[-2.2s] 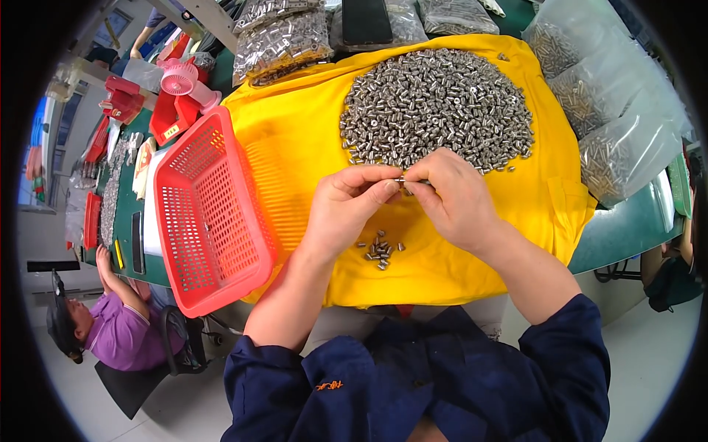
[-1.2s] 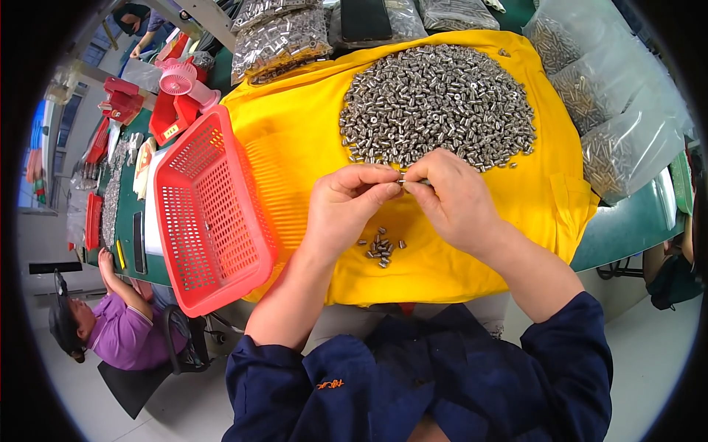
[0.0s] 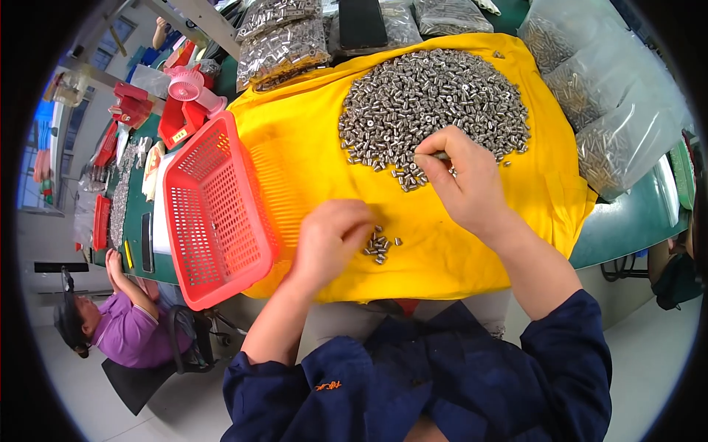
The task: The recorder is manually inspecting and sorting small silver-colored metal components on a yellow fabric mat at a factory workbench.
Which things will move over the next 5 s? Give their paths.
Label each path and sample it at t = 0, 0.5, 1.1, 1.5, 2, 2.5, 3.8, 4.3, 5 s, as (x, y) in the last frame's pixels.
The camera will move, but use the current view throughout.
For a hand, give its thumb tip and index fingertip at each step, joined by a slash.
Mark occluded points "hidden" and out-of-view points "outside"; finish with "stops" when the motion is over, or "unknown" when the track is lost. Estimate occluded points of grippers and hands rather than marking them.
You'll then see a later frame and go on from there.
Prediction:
small dark-handled pin gauge: (435, 156) (428, 160) (419, 171) (414, 177) (429, 161) (419, 171) (434, 155) (431, 151) (433, 157)
small silver metal component: (382, 167) (383, 168) (388, 177) (388, 178) (382, 172) (378, 170) (348, 156) hidden hidden
left hand: (363, 221)/(367, 211) (377, 175)/(375, 167) (385, 181)/(385, 172) (388, 185)/(388, 173) (375, 176)/(381, 167) (373, 174)/(379, 159) (342, 160)/(346, 147) (353, 201)/(355, 191) (319, 165)/(340, 167)
right hand: (422, 162)/(426, 156) (418, 164)/(421, 159) (409, 174)/(410, 169) (405, 182)/(411, 176) (416, 168)/(421, 164) (408, 177)/(412, 171) (421, 158)/(423, 154) stops

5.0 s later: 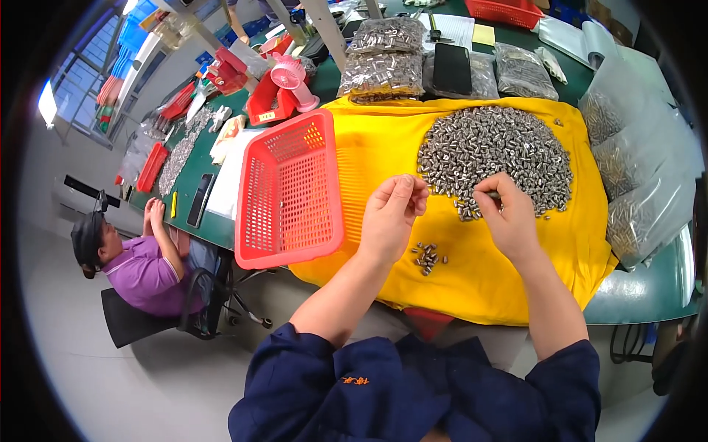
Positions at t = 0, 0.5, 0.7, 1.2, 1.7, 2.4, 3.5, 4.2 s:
small dark-handled pin gauge: (491, 194) (490, 195) (491, 196) (486, 195) (484, 194) (477, 206) (482, 201) (476, 205)
small silver metal component: hidden hidden hidden (434, 190) (432, 189) (461, 202) (461, 198) (441, 200)
left hand: (403, 176)/(419, 183) (403, 176)/(418, 182) (407, 178)/(421, 183) (430, 196)/(429, 187) (431, 192)/(432, 188) (453, 203)/(460, 196) (453, 199)/(459, 191) (437, 203)/(439, 197)
right hand: (479, 194)/(481, 192) (478, 196)/(480, 192) (479, 197)/(480, 193) (477, 196)/(479, 193) (474, 196)/(478, 194) (470, 208)/(475, 204) stops

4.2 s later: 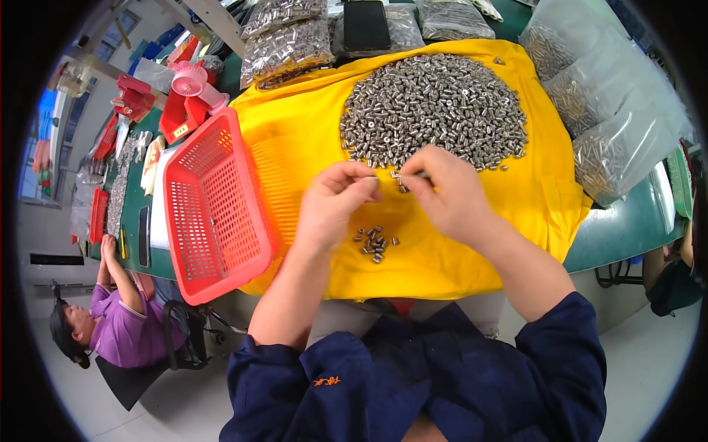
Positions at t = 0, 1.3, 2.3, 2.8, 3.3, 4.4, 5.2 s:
small dark-handled pin gauge: (416, 176) (424, 165) (430, 163) (424, 166) (438, 155) (438, 149) (428, 161)
small silver metal component: (375, 177) (395, 168) (388, 162) (400, 168) hidden hidden hidden
small silver metal component: hidden hidden hidden hidden hidden (387, 157) (403, 167)
left hand: (370, 182)/(372, 174) (388, 171)/(391, 161) (380, 162)/(390, 150) (388, 169)/(396, 158) (366, 189)/(369, 181) (378, 162)/(381, 156) (392, 170)/(397, 159)
right hand: (410, 175)/(414, 171) (413, 168)/(414, 164) (418, 166)/(419, 161) (415, 172)/(417, 166) (423, 159)/(425, 156) (422, 151)/(424, 148) (415, 166)/(416, 161)

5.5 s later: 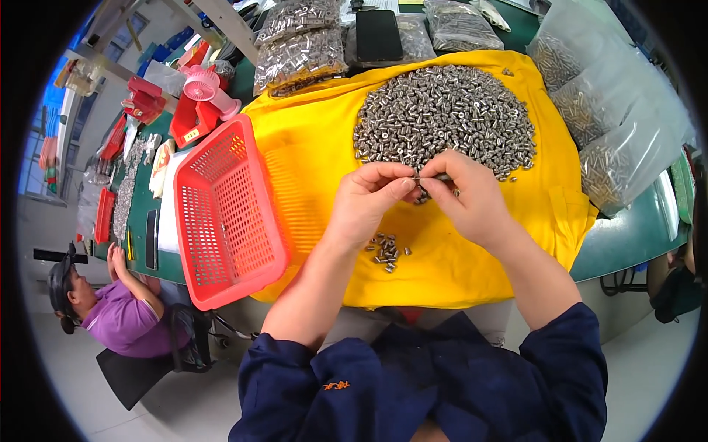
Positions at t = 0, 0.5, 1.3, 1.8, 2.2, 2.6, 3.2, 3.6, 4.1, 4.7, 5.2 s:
small dark-handled pin gauge: (437, 178) (445, 167) (437, 177) (429, 180) (433, 182) (430, 186) (455, 157) (449, 159) (438, 174) (430, 184) (438, 175)
small silver metal component: (415, 179) (405, 169) (401, 170) (411, 174) (415, 175) (413, 183) (388, 247) hidden hidden hidden hidden
small silver metal component: hidden hidden hidden hidden hidden hidden hidden (415, 195) (408, 179) (412, 184) (404, 173)
left hand: (405, 180)/(410, 170) (397, 175)/(403, 166) (391, 168)/(402, 152) (399, 173)/(411, 159) (399, 174)/(406, 165) (404, 182)/(409, 175) (385, 244)/(386, 236) (412, 201)/(407, 192) (398, 179)/(402, 169) (407, 184)/(412, 176) (394, 170)/(401, 166)
right hand: (428, 183)/(431, 178) (432, 174)/(435, 171) (426, 182)/(427, 175) (424, 183)/(428, 178) (426, 183)/(431, 180) (424, 189)/(431, 186) (440, 160)/(444, 157) (438, 160)/(442, 156) (428, 178)/(429, 173) (423, 186)/(428, 181) (428, 179)/(429, 173)

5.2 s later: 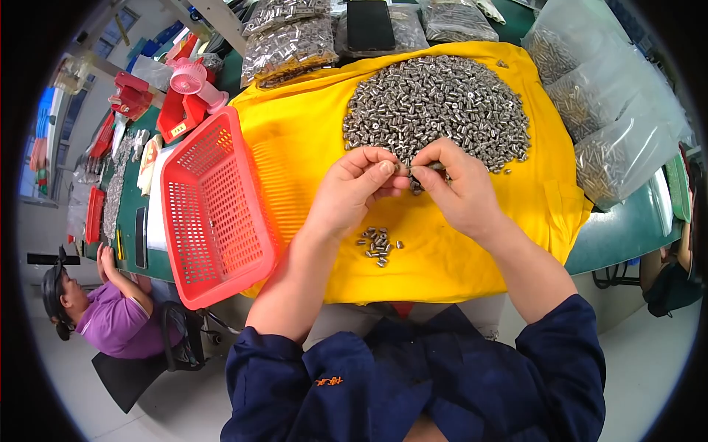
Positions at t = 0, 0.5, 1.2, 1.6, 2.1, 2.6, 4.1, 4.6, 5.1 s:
small dark-handled pin gauge: (431, 167) (425, 175) (424, 168) (448, 220) (489, 297) (458, 312) (455, 262) (478, 252) (584, 243)
small silver metal component: (396, 165) (405, 170) (402, 167) (419, 216) (462, 289) (440, 308) hidden hidden hidden
left hand: (385, 162)/(393, 158) (393, 169)/(397, 166) (397, 172)/(402, 162) (411, 225)/(409, 213) (452, 296)/(456, 289) (429, 316)/(434, 309) (385, 325)/(387, 320) (386, 300)/(393, 293) (533, 226)/(543, 219)
right hand: (420, 171)/(421, 165) (418, 176)/(422, 173) (414, 171)/(417, 168) (435, 226)/(437, 217) (472, 302)/(479, 295) (447, 317)/(452, 311) (440, 268)/(442, 261) (468, 256)/(467, 246) (580, 239)/(580, 236)

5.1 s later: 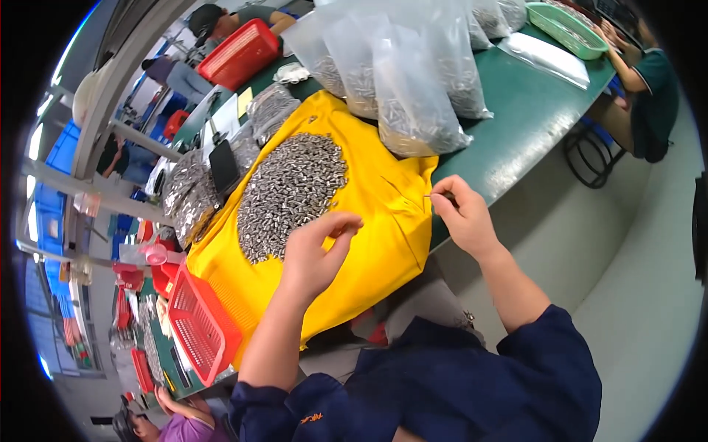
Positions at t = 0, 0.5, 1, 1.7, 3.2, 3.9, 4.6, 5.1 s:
small dark-handled pin gauge: (444, 196) (442, 191) (464, 177) hidden (417, 195) hidden hidden (264, 235)
small silver metal component: hidden hidden hidden hidden (279, 301) (310, 119) stops
left hand: (347, 234)/(354, 223) (371, 223)/(363, 216) (365, 255)/(357, 251) (277, 311)/(274, 311) (268, 320)/(265, 313) (285, 130)/(285, 126) (223, 191)/(220, 183) (267, 263)/(261, 260)
right hand: (434, 198)/(435, 194) (434, 193)/(436, 192) (450, 185)/(448, 183) (426, 207)/(416, 202) (416, 197)/(409, 193) (311, 199)/(299, 198) (318, 187)/(305, 185) (266, 240)/(258, 238)

